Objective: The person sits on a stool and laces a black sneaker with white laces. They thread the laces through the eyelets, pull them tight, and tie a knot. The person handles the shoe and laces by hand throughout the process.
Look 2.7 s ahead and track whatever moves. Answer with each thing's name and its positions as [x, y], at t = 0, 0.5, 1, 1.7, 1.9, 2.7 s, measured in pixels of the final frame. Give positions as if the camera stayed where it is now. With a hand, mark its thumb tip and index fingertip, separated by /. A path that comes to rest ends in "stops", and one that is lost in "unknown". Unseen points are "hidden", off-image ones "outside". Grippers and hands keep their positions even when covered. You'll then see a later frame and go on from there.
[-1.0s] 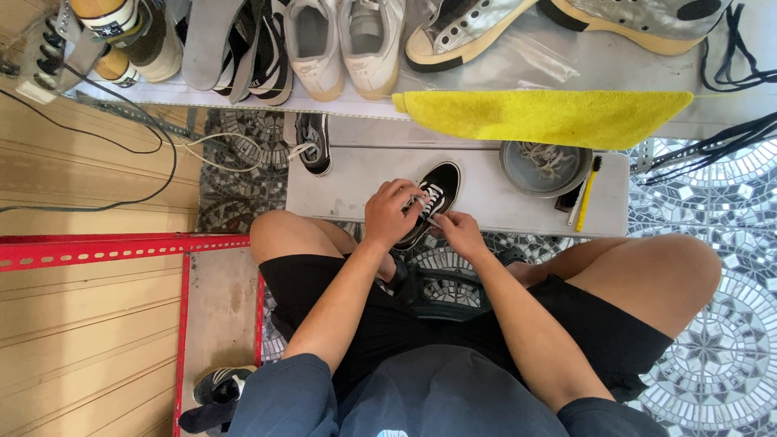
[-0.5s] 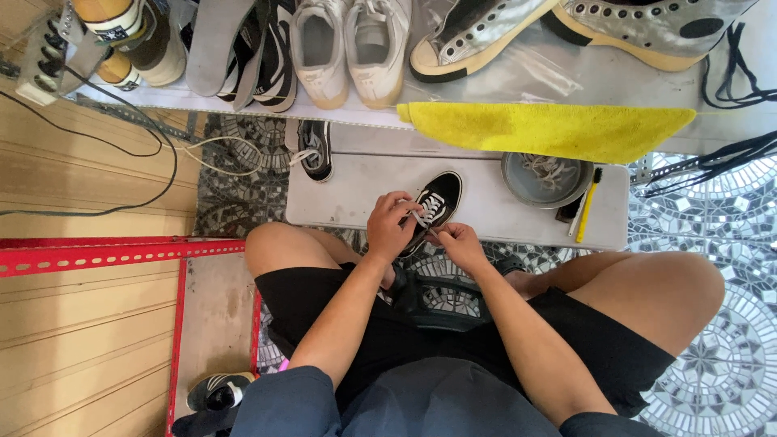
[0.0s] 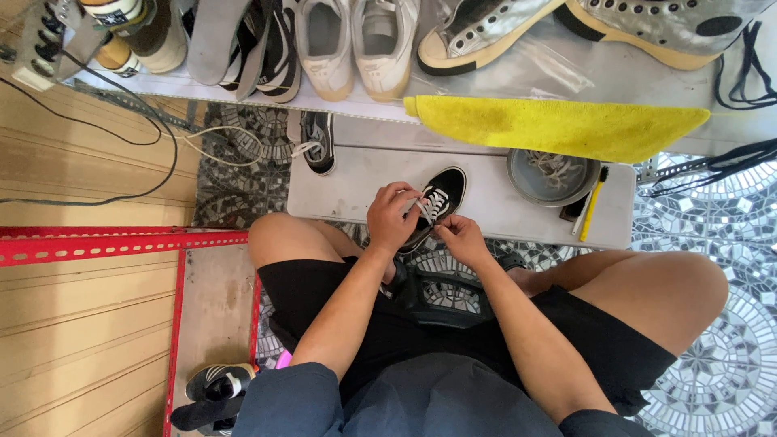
left hand: [424, 199]/[420, 199] [426, 205]/[426, 203] [426, 206]/[426, 204] [418, 218]/[416, 200] [410, 215]/[412, 203] [433, 224]/[421, 223]
right hand: [438, 229]/[440, 235] [432, 225]/[433, 234] [430, 226]/[431, 233] [429, 226]/[430, 232] [434, 228]/[432, 233] [449, 215]/[454, 227]

